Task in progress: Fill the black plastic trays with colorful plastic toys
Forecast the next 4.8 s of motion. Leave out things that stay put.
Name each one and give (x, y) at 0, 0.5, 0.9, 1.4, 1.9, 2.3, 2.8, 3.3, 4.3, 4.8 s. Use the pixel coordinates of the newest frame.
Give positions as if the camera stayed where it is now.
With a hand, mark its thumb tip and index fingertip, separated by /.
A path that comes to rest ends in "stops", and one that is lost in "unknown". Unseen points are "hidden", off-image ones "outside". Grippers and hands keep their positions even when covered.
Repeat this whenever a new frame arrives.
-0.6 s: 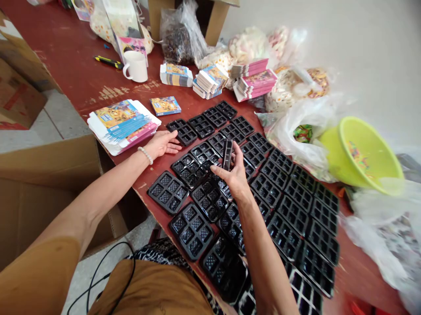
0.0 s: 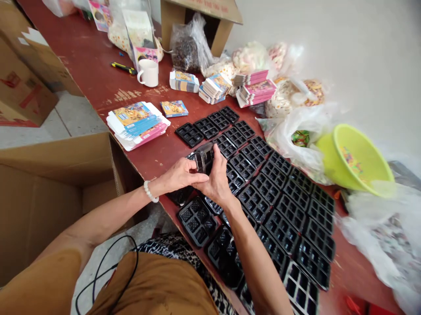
stack of black plastic trays: (204, 159) (236, 160) (222, 159) (219, 163) (198, 173) (222, 184) (220, 182) (227, 177) (206, 177) (203, 174)
black plastic tray: hidden (172, 142) (174, 146) (170, 147) (173, 150) (176, 149) (175, 146) (181, 147) hidden hidden
left hand: (208, 178)/(197, 181) (175, 146)/(169, 148) (173, 147)/(164, 148) (172, 149)/(163, 149) (182, 182)/(179, 180) (166, 158)/(172, 158) (164, 152)/(169, 155) (167, 161)/(168, 157) (201, 188)/(192, 186) (195, 181)/(188, 180)
right hand: (184, 186)/(212, 143) (222, 165)/(232, 150) (207, 170)/(223, 150) (203, 173)/(220, 151) (182, 191)/(204, 155) (202, 196)/(228, 164) (201, 194)/(226, 163) (205, 185)/(234, 158) (192, 195)/(209, 155) (192, 193)/(196, 162)

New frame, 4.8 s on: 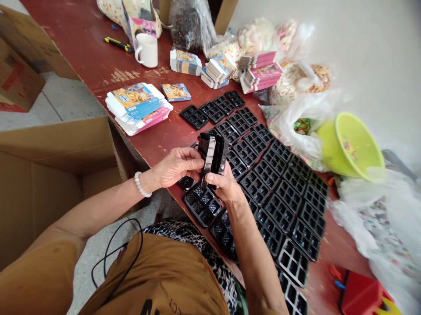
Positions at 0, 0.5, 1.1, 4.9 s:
stack of black plastic trays: (214, 157) (203, 149) (191, 132) hidden
black plastic tray: hidden hidden (170, 133) (188, 133)
left hand: (209, 162)/(198, 163) (198, 154)/(191, 157) (165, 141)/(161, 141) (282, 236)/(288, 236)
right hand: (204, 175)/(204, 147) (194, 167)/(194, 146) (180, 145)/(196, 112) unknown

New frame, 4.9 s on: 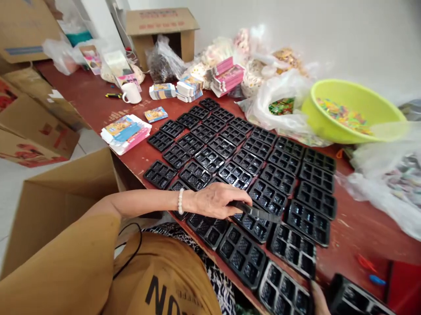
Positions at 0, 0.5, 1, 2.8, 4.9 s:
stack of black plastic trays: hidden hidden (356, 310) outside outside
black plastic tray: (255, 212) (217, 183) (217, 184) (377, 196) (377, 196)
left hand: (240, 208)/(249, 207) (204, 184)/(216, 182) (209, 183)/(221, 180) (346, 180)/(366, 184) outside/(418, 237)

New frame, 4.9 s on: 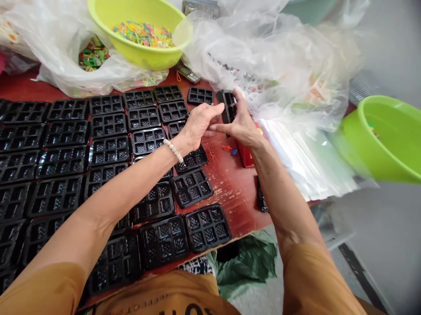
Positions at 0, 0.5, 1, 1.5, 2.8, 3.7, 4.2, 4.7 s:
stack of black plastic trays: (228, 106) (216, 101) (213, 108) (212, 111) (222, 139) (215, 171) (262, 186) (277, 194)
black plastic tray: hidden hidden (171, 113) (188, 131) (213, 128) stops
black plastic tray: hidden hidden hidden hidden hidden (202, 157) (174, 153) (196, 161)
small blue plastic toy: (234, 151) (234, 151) (234, 151) (234, 151) (234, 151) (234, 151) (234, 151) (240, 169)
small red plastic toy: (226, 148) (226, 148) (226, 148) (226, 148) (226, 148) (226, 148) (226, 148) (235, 163)
left hand: (225, 103)/(218, 112) (231, 112)/(214, 108) (177, 110)/(166, 119) (199, 135)/(187, 138) (229, 149)/(217, 149) (209, 182)/(204, 170) (178, 160)/(171, 164) (203, 171)/(191, 172)
right hand: (209, 127)/(230, 82) (212, 134)/(213, 80) unknown

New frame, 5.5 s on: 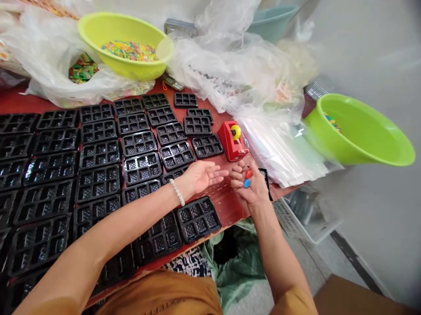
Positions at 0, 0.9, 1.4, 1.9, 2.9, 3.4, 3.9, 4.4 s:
stack of black plastic trays: (264, 182) (264, 182) (264, 182) (264, 182) (264, 182) (264, 182) (252, 178) (248, 179)
black plastic tray: (200, 114) (200, 114) (200, 114) (200, 114) (200, 114) (193, 116) (192, 115) (190, 119)
black plastic tray: (197, 126) (208, 134) (208, 133) (205, 134) stops
black plastic tray: (207, 146) (211, 154) (207, 155) stops
small blue plastic toy: (247, 183) hidden hidden hidden hidden (181, 118) stops
small red plastic toy: (248, 173) hidden hidden hidden hidden hidden (173, 103) (173, 103)
left hand: (219, 164)/(217, 164) (200, 141)/(204, 139) (196, 133)/(198, 137) (198, 116)/(199, 109) (170, 106)/(178, 105) (175, 118)/(185, 118) (187, 124)/(192, 122) (233, 164)/(231, 161)
right hand: (247, 155)/(242, 166) (215, 165)/(214, 162) (210, 164)/(208, 164) unknown

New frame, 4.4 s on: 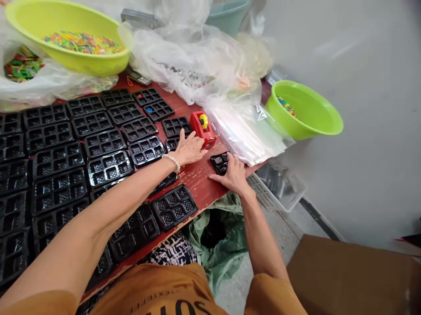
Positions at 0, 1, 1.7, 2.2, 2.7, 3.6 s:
stack of black plastic trays: (221, 163) (218, 187) (202, 203) (223, 206) (243, 165) (234, 127)
black plastic tray: hidden hidden hidden (201, 218) (190, 186) (206, 168)
left hand: (205, 150)/(203, 148) (214, 201)/(205, 190) (214, 227)/(201, 225) (210, 228)/(190, 229) (193, 203)/(181, 197) (191, 196)/(193, 188)
right hand: (211, 175)/(226, 153) (220, 196)/(228, 170) (186, 225)/(206, 176) (216, 230)/(208, 188) (236, 172)/(245, 154) (205, 188)/(202, 151)

